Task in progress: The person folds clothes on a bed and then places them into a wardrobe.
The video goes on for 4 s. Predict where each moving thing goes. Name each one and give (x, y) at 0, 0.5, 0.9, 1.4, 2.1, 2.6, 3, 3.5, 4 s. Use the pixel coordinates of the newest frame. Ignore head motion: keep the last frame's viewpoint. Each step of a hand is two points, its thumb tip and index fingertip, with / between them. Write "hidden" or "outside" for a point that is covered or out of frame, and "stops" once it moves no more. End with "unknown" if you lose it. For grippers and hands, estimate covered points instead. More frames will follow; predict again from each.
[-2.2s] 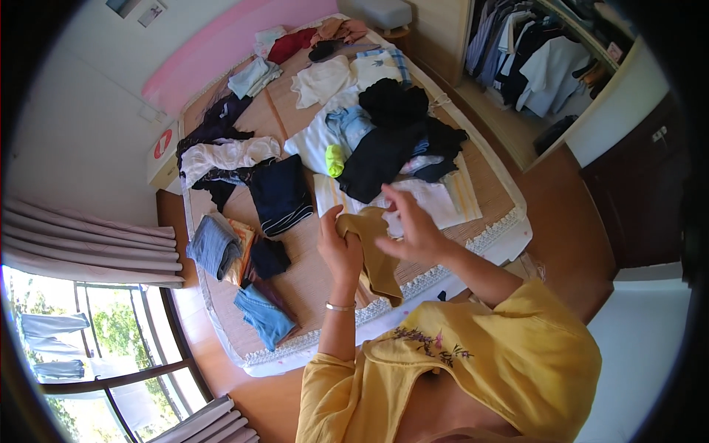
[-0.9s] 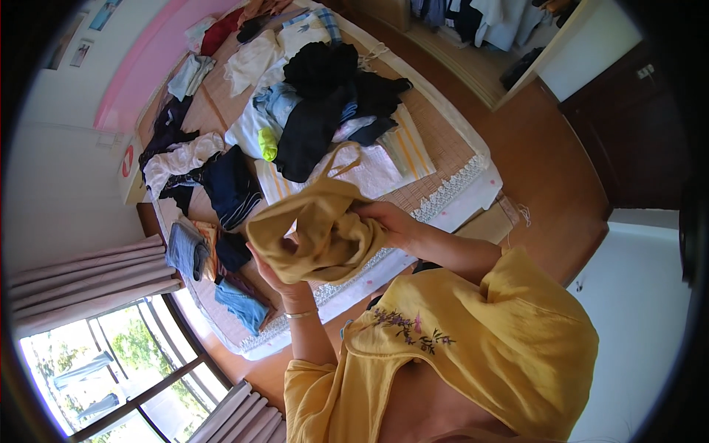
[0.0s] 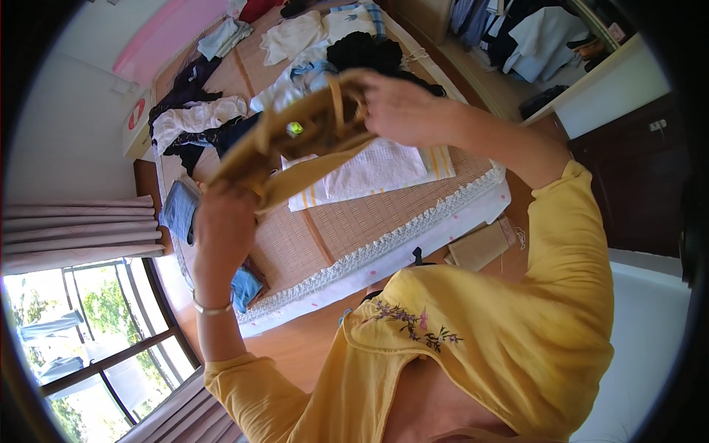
mustard yellow camisole: (297, 142) (311, 230) (259, 211) (274, 225) stops
black trousers: (364, 52) (364, 52) (364, 52) (364, 52) (371, 55) (553, 75) (608, 321) (568, 400) (547, 428)
left hand: (250, 209)/(256, 203) (245, 264)/(246, 267) (225, 267)/(226, 265) (312, 301)/(307, 289) (339, 303)/(336, 297) (350, 282)/(348, 272) (467, 321)/(467, 274) (562, 364)/(573, 354) (596, 414)/(597, 405)
right hand: (383, 131)/(381, 129) (345, 171)/(345, 167) (302, 156)/(301, 155) (367, 90)/(367, 73) (397, 43)/(397, 36) (590, 53)/(575, 31) (655, 305)/(662, 277) (615, 402)/(623, 391) (559, 440)/(575, 431)

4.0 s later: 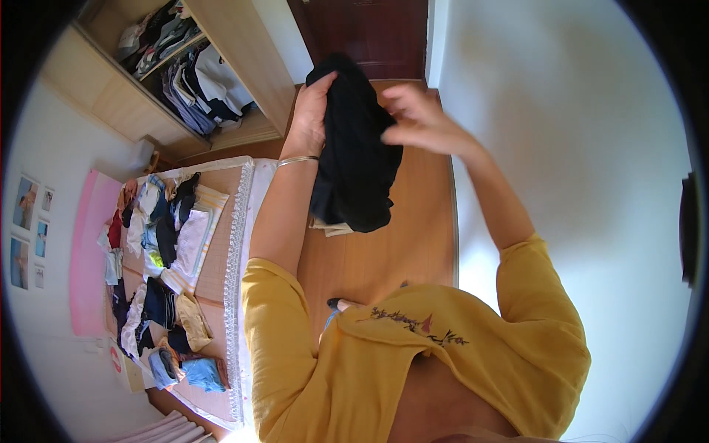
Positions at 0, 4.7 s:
black trousers: (354, 150) (388, 167)
left hand: (328, 70)/(339, 72) (326, 61)/(277, 52)
right hand: (393, 120)/(390, 93) (468, 34)/(486, 25)

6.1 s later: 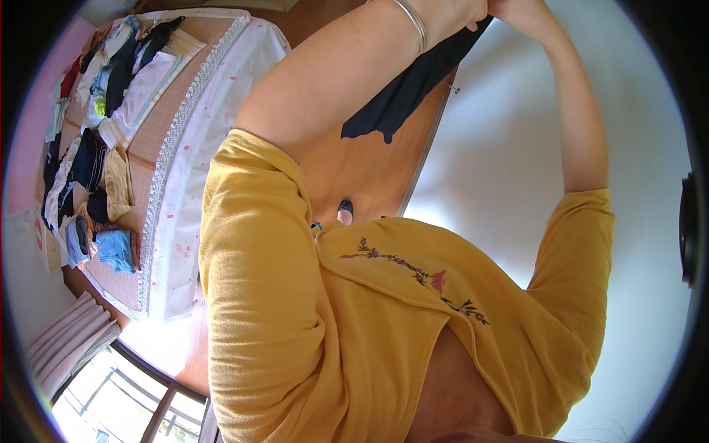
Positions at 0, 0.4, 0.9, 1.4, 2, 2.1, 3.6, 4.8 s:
black trousers: (410, 86) (432, 63) (458, 50) (452, 77) (490, 104) (490, 105) (243, 77) (374, 67)
left hand: outside outside/(404, 1) (374, 104)/(371, 92) (426, 156)/(424, 156) (439, 104)/(466, 122) (441, 103)/(459, 115) (273, 13)/(265, 6) (246, 16)/(271, 4)
right hand: (483, 3)/outside (515, 5)/outside unknown

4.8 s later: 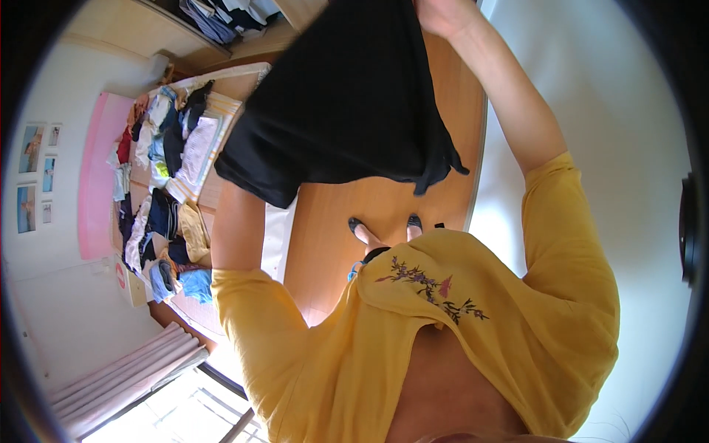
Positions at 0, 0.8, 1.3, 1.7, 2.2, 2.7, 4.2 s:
black trousers: (349, 111) (323, 86) (338, 93) (342, 99) (328, 170) (371, 259) (227, 206)
left hand: (239, 101)/(255, 81) (191, 116)/(202, 100) (282, 82)/(281, 74) (262, 90)/(248, 87) (278, 204)/(275, 192) (350, 313)/(342, 299) (242, 248)/(241, 245)
right hand: outside outside (376, 21)/(387, 19) (370, 30)/(381, 26) (387, 149)/(384, 151) (426, 246)/(414, 241) (257, 182)/(257, 180)

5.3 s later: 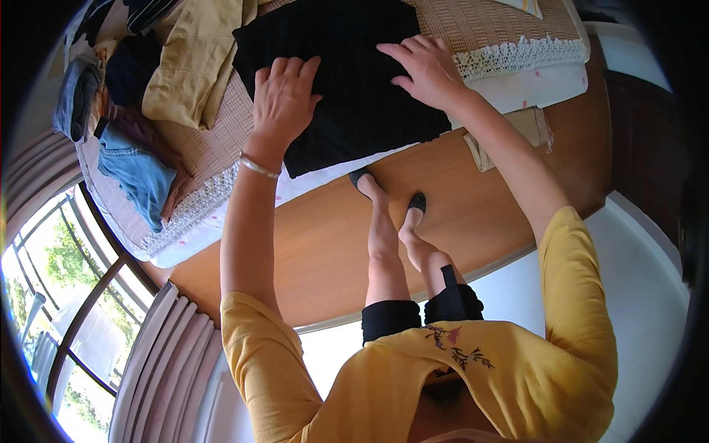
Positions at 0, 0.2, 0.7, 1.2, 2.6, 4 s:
black trousers: (349, 83) (346, 85) (338, 95) (337, 86) (350, 92) (122, 215)
left hand: (315, 90)/(318, 61) (308, 108)/(311, 97) (296, 140)/(286, 123) (320, 170)/(326, 143) (304, 109)/(295, 106) (118, 193)/(96, 189)
right hand: (398, 72)/(384, 47) (409, 94)/(402, 83) (414, 104)/(411, 88) (410, 137)/(385, 127) (404, 73)/(406, 70) (156, 178)/(163, 149)

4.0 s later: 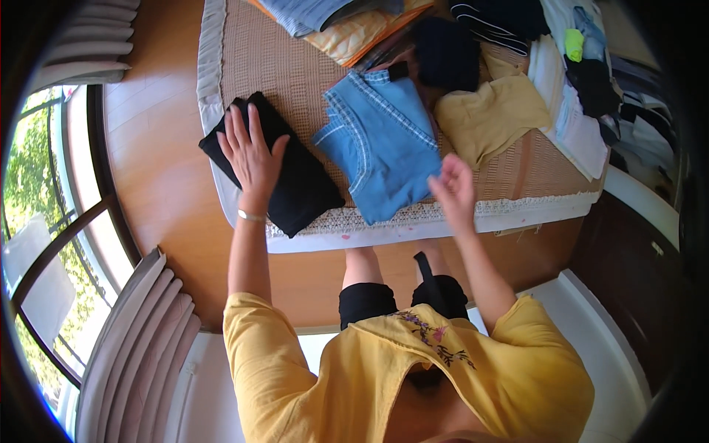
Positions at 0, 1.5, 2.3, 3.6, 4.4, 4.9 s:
left hand: (285, 135)/(253, 106) (338, 333)/(343, 333) (377, 247)/(369, 243) (414, 276)/(418, 271) (427, 257)/(423, 262) (432, 208)/(428, 206)
right hand: (430, 181)/(446, 160) (378, 304)/(383, 299) (420, 229)/(410, 226) (440, 276)/(442, 273) (448, 269)/(442, 267) (460, 297)/(458, 299)

